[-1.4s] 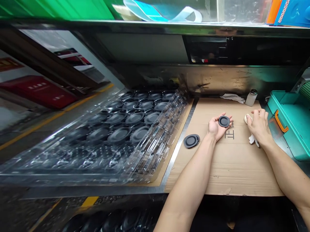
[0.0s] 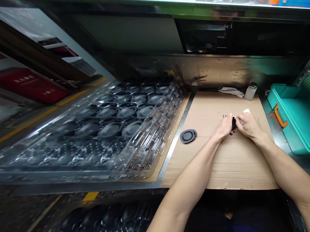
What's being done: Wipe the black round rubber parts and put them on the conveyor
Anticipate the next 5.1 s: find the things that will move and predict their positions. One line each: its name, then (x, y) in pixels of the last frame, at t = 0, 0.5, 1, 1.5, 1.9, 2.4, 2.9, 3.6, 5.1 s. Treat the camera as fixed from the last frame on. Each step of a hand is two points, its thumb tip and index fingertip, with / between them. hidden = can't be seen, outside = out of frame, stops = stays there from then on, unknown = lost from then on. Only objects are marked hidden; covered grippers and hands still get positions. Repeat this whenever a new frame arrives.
black round rubber part: (233, 124) (234, 124) (233, 124) (222, 116) (225, 116) (226, 116) (223, 113) (227, 112) hidden
cream half-round sponge: (247, 111) (247, 111) (247, 111) (247, 116) (241, 114) (228, 119) (243, 111) (247, 109) (236, 118)
white cloth glove: (236, 119) hidden hidden hidden hidden (246, 122) stops
left hand: (233, 111)/(237, 125) (234, 113)/(236, 125) (231, 112)/(236, 122) (219, 111)/(229, 110) (221, 112)/(229, 109) (223, 112)/(229, 111) (223, 108)/(223, 107) (236, 116)/(222, 98) (257, 98)/(254, 93)
right hand: (237, 119)/(237, 122) (236, 119)/(237, 124) (237, 119)/(238, 123) (252, 115)/(251, 115) (239, 119)/(238, 114) (231, 124)/(226, 119) (240, 116)/(241, 106) (245, 111)/(248, 106) (230, 126)/(230, 122)

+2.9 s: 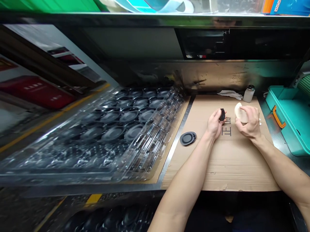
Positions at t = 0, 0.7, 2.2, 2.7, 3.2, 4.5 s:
black round rubber part: (222, 115) (225, 114) hidden (211, 108) stops
black round rubber part: hidden hidden (285, 125) (282, 120) (279, 113) (222, 122)
cream half-round sponge: (240, 113) (245, 110) (233, 120) hidden hidden (231, 114)
left hand: (222, 111)/(222, 109) (234, 118)/(219, 101) (254, 100)/(251, 95) (280, 131)/(285, 128) (284, 112)/(277, 110) (214, 110)/(226, 118)
right hand: (238, 118)/(239, 108) (243, 113)/(246, 108) (229, 128)/(229, 123) unknown

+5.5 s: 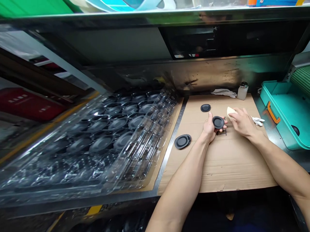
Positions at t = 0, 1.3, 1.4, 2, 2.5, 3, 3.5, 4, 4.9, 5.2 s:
black round rubber part: (218, 122) (221, 125) (219, 124) (214, 122) (222, 125) (217, 124) (221, 127) (223, 130) (218, 126) (212, 123)
cream half-round sponge: (231, 111) (225, 125) (224, 130) (225, 127) stops
white cloth glove: (258, 121) (258, 121) (258, 121) (244, 117) (221, 119) (229, 114) (223, 119) (224, 122) (225, 121) (241, 117)
left hand: (210, 111)/(223, 117) (214, 111)/(225, 120) (214, 111)/(224, 120) (212, 117)/(221, 116) (215, 113)/(226, 120) (213, 116)/(222, 120) (219, 113)/(227, 125) (223, 116)/(228, 130) (213, 117)/(223, 122) (207, 117)/(219, 118)
right hand: (231, 119)/(227, 118) (224, 124)/(225, 123) (224, 123)/(225, 123) (242, 114)/(244, 112) (223, 121)/(220, 121) (229, 115)/(227, 115) (225, 122)/(223, 124) (227, 124)/(227, 128) (229, 120)/(229, 122) (241, 115)/(241, 115)

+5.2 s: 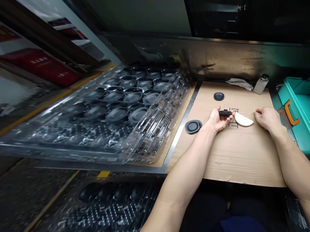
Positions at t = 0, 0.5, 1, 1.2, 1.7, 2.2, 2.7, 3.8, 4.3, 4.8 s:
black round rubber part: (225, 113) (229, 111) (231, 112) (229, 110) (237, 110) (228, 113) (228, 118) (208, 126) (198, 130) (198, 130)
black round rubber part: outside outside outside outside outside outside outside outside outside (272, 106)
cream half-round sponge: (244, 120) (236, 110) (245, 108) (244, 112) (244, 112) (243, 113) (245, 113) (255, 118) hidden hidden
white cloth glove: (255, 113) (267, 121) stops
left hand: (220, 107)/(233, 110) (222, 102)/(233, 102) (226, 106)/(234, 106) (221, 105)/(233, 104) (244, 112)/(227, 94) (234, 111)/(232, 109) (233, 121)/(230, 111) (238, 129)/(237, 117) (302, 145)/outside (281, 109)/(272, 103)
right hand: (256, 110)/(255, 111) (236, 117)/(233, 112) (241, 117)/(239, 114) (242, 117)/(242, 115) (241, 118)/(241, 114) (241, 117)/(241, 114) (241, 117)/(241, 114) (240, 119)/(240, 116) unknown

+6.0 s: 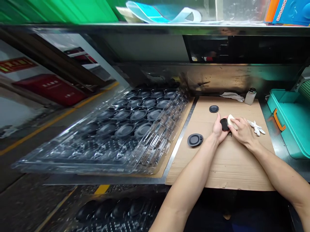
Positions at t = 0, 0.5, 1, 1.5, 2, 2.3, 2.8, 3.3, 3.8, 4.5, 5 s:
black round rubber part: (224, 124) (228, 121) (227, 122) (226, 122) (226, 123) (227, 123) (227, 123) (229, 125) (229, 126) (228, 124) (220, 118)
cream half-round sponge: (232, 121) (226, 125) (236, 117) (227, 128) (229, 124) (233, 119) (233, 125) (233, 132) (234, 117) (234, 119) (237, 125)
white cloth glove: (257, 128) (257, 128) (257, 128) (257, 128) (257, 128) (257, 128) (257, 128) (257, 128) (257, 128) (257, 128) (250, 122)
left hand: (219, 112)/(230, 116) (224, 116)/(230, 112) (222, 116)/(229, 115) (223, 117)/(230, 116) (223, 117)/(230, 117) (223, 118)/(230, 118) (222, 117)/(230, 116) (226, 118)/(232, 118) (225, 119)/(232, 117) (224, 119)/(231, 117) (215, 115)/(222, 111)
right hand: (230, 125)/(230, 120) (227, 126)/(226, 122) (233, 121)/(234, 115) (229, 131)/(228, 132) (230, 127)/(228, 124) (232, 126)/(230, 122) (232, 129)/(230, 121) (233, 129)/(231, 128) (231, 119)/(233, 118) (232, 121)/(234, 120) (249, 121)/(250, 119)

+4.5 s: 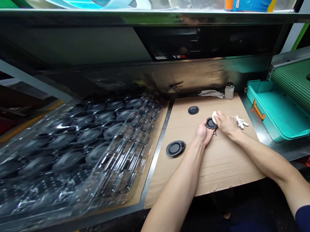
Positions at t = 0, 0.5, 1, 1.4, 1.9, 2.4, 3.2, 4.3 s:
black round rubber part: (211, 123) (201, 119) (206, 122) (216, 127) (212, 124) (211, 124) (211, 123) (215, 127)
cream half-round sponge: (215, 117) (219, 123) (219, 123) (219, 123) (219, 123) (219, 123) (219, 123) hidden
white cloth glove: (241, 122) (232, 117) (217, 117) (213, 121) (229, 79) (231, 82) (228, 80) (213, 120)
left hand: (205, 119)/(213, 116) (195, 116)/(201, 111) (201, 117)/(215, 120) (211, 114)/(221, 125) (206, 112)/(217, 119) (204, 111)/(216, 119) (204, 112)/(216, 118) (212, 113)/(219, 127)
right hand: (215, 119)/(217, 117) (231, 116)/(232, 114) (217, 116)/(219, 117) (217, 122)/(216, 126) (231, 79)/(234, 81) (233, 83)/(234, 82) (230, 79)/(233, 79) (217, 121)/(217, 124)

